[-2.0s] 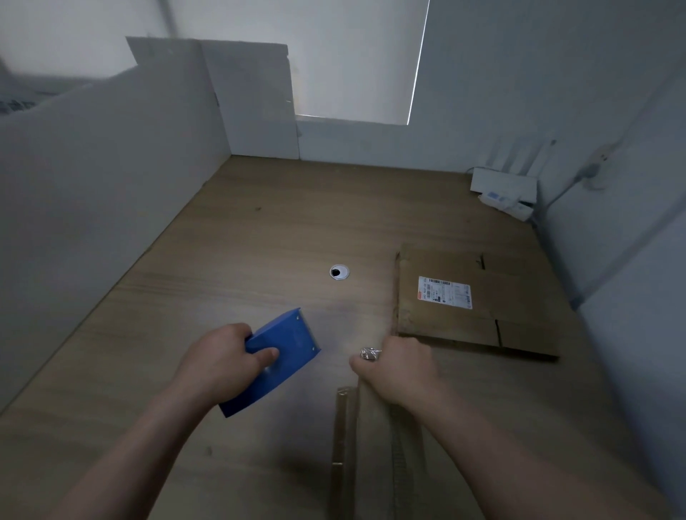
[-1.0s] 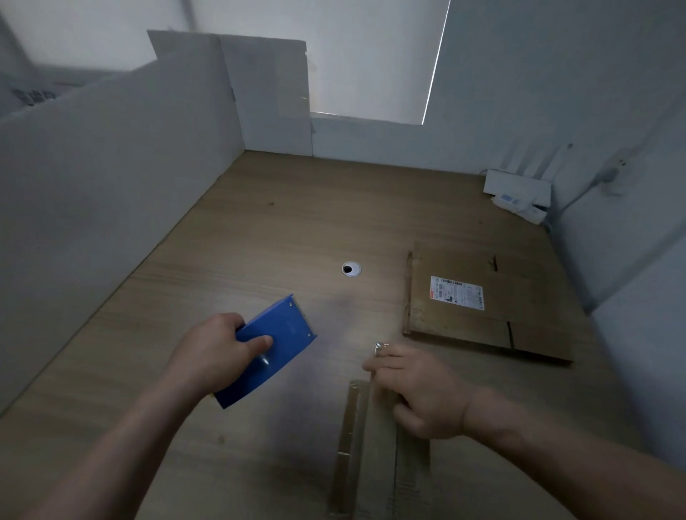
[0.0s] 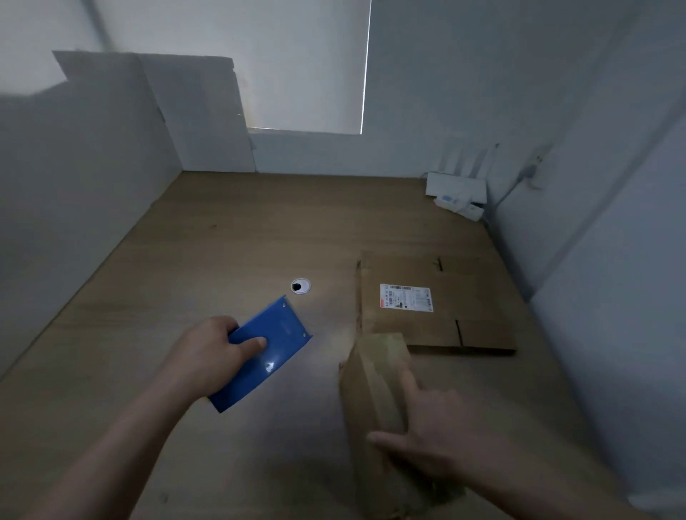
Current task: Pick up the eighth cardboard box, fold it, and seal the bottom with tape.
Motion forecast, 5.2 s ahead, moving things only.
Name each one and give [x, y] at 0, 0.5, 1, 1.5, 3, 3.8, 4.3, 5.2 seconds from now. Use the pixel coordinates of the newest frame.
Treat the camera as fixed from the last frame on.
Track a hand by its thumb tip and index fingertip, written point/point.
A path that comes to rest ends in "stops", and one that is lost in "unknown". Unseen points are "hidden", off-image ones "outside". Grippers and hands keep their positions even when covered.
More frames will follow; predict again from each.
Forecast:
blue tape dispenser: [258, 354] [287, 364] [309, 374] [318, 376] [306, 352] [299, 366] [276, 374] [280, 385]
narrow cardboard box: [391, 423] [389, 434] [389, 434] [389, 434] [389, 434] [390, 431] [390, 434] [395, 441]
left hand: [262, 336]/[244, 352] [290, 356]/[277, 356] [305, 371]/[298, 366] [313, 375]/[311, 366] [315, 336]/[310, 343] [305, 352]/[294, 362] [283, 360]/[275, 365] [294, 368]/[272, 373]
right hand: [368, 431]/[394, 354] [375, 373]/[367, 347] [362, 363]/[346, 342] [368, 369]/[355, 346] [392, 342]/[406, 334] [378, 347]/[375, 345] [375, 347]/[374, 337] [376, 357]/[369, 344]

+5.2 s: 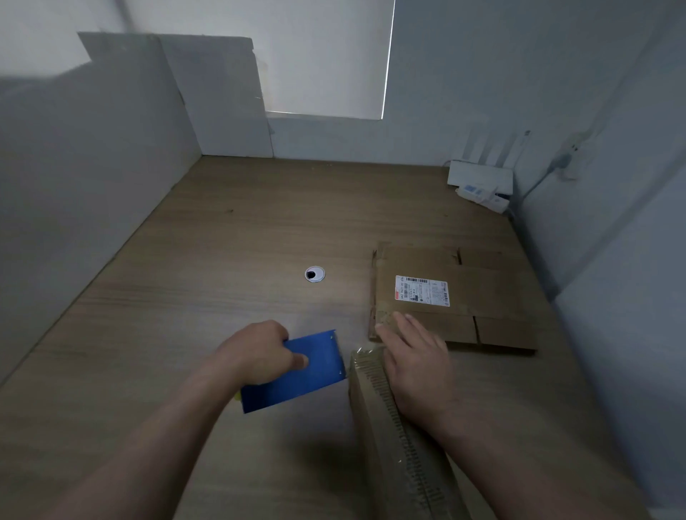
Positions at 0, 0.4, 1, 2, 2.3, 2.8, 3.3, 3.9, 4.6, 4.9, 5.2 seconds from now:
blue tape dispenser: [290, 372] [308, 366] [236, 380] [239, 409] [241, 414] [239, 424] stops
narrow cardboard box: [405, 437] [406, 443] [387, 440] [384, 457] [380, 458] [388, 446] [410, 460] [405, 476] [409, 465] [417, 441] [417, 436]
left hand: [305, 357]/[284, 360] [310, 347]/[303, 344] [246, 362]/[226, 364] [256, 419]/[237, 414] [257, 436]/[234, 419] outside/[392, 433] outside/[391, 428] outside/[393, 438] [404, 483]/[384, 409] [432, 468]/[385, 394] [431, 468]/[405, 387]
right hand: [389, 351]/[382, 336] [370, 364]/[361, 356] [342, 372]/[337, 334] [350, 353]/[358, 366] [348, 345]/[363, 363] [360, 332]/[371, 331] [387, 371]/[393, 335] [412, 475]/[423, 423] [421, 421]/[444, 381] [408, 357]/[424, 328] [432, 350]/[429, 346]

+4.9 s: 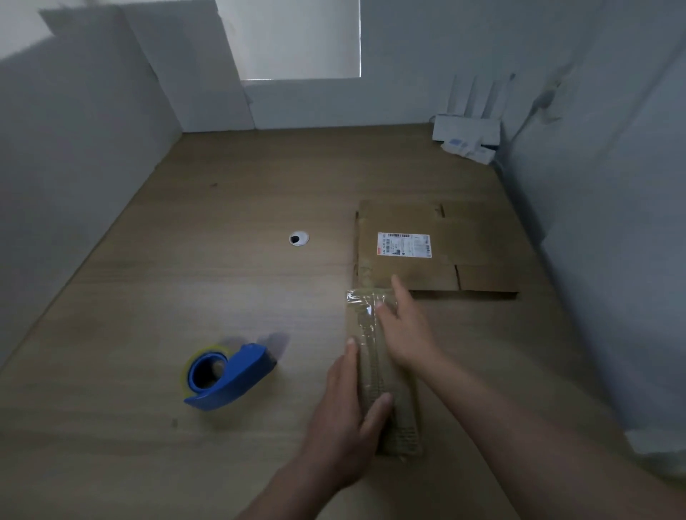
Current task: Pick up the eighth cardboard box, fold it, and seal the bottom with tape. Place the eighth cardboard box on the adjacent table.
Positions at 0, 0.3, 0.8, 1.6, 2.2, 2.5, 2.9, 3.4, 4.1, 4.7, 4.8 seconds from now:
narrow cardboard box: [381, 370] [380, 370] [367, 303] [368, 394] [293, 382] [81, 461] outside outside outside outside outside
left hand: [394, 393]/[351, 332] [395, 394]/[373, 326] [266, 297]/[322, 330] [326, 445]/[340, 410] [255, 501]/[228, 419] outside outside outside outside outside outside
right hand: [378, 299]/[396, 273] [399, 290]/[402, 291] [447, 314]/[386, 331] [409, 415]/[391, 396] [315, 445]/[292, 412] outside outside outside outside outside outside

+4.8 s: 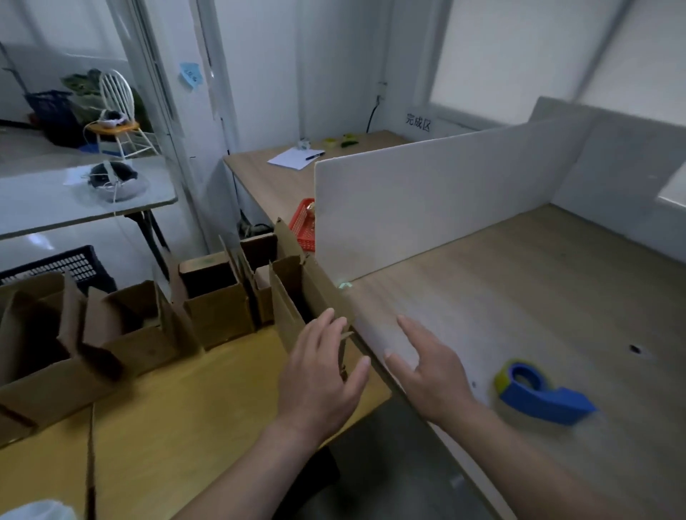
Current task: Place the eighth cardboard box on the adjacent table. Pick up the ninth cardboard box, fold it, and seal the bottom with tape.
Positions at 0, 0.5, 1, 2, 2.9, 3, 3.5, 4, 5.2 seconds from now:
left hand: [368, 352]/[345, 313] [639, 429]/[600, 396] outside outside outside outside outside outside outside
right hand: [383, 347]/[397, 310] [652, 437]/[649, 421] outside outside outside outside outside outside outside

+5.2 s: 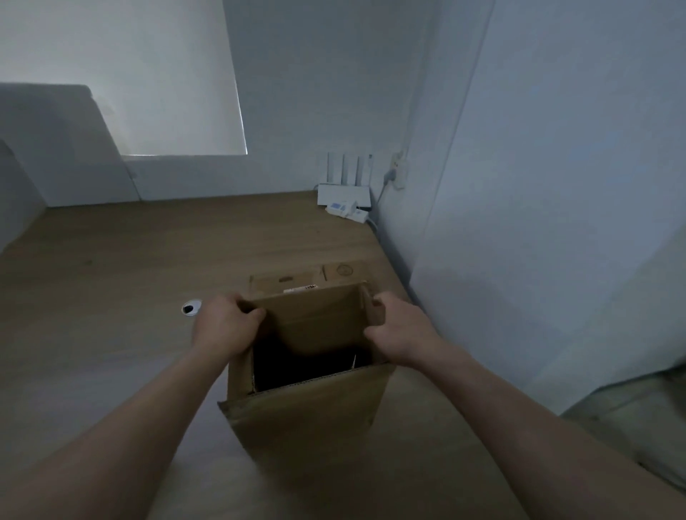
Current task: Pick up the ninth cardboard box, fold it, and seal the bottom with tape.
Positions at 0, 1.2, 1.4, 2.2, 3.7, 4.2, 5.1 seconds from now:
blue tape dispenser: [95, 472] [95, 472] [95, 472] [95, 472] [236, 347] [267, 372] [273, 375]
wide cardboard box with white and red label: [309, 370] [310, 368] [310, 374] [293, 408] [290, 408] [293, 421] [292, 421]
left hand: [259, 307]/[252, 311] [262, 357]/[260, 351] [255, 361]/[256, 359] [252, 401]/[252, 404] [242, 375]/[233, 351] [274, 393]/[271, 372] [276, 392]/[280, 366]
right hand: [367, 327]/[370, 316] [344, 324]/[341, 309] [339, 327]/[344, 322] [316, 380]/[329, 366] [321, 380]/[326, 362] [329, 375]/[332, 343] [323, 376]/[326, 363]

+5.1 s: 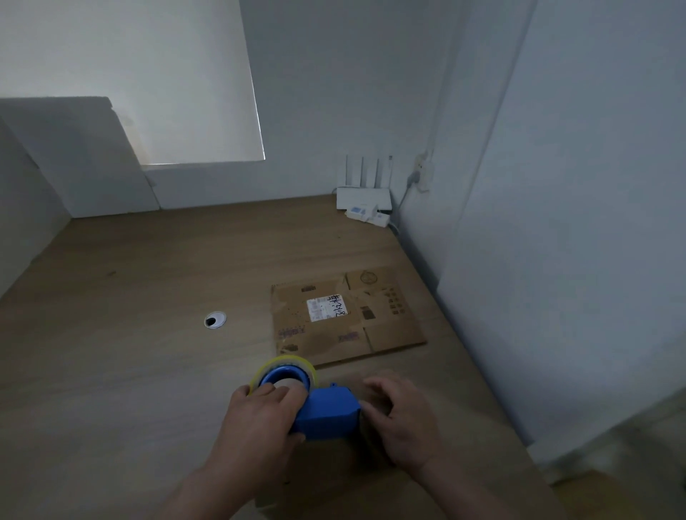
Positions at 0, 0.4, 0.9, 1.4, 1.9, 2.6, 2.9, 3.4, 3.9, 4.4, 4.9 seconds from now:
blue tape dispenser: [307, 402] [306, 403] [309, 404] [271, 415] [322, 408] [324, 406] [298, 407] [148, 463] [164, 473] [200, 482] [196, 381]
wide cardboard box with white and red label: [327, 450] [327, 445] [330, 443] [330, 443] [330, 443] [332, 445] [330, 438] [336, 438] [335, 439] stops
left hand: [310, 422]/[313, 392] [309, 424]/[310, 391] [311, 424]/[312, 396] [274, 415]/[276, 400] [337, 405]/[331, 396] [351, 400]/[332, 392] [314, 402]/[311, 394] [155, 459]/[162, 452] [184, 467]/[173, 462] [220, 468]/[201, 460] [223, 387]/[198, 366]
right hand: [359, 402]/[361, 387] [360, 401]/[369, 402] [369, 393]/[365, 402] [394, 382]/[385, 401] [426, 393]/[418, 408] [405, 384]/[394, 394] [393, 388]/[384, 414] [394, 391]/[394, 407] [394, 391]/[392, 409] [392, 391]/[395, 388] [399, 421]/[406, 401]

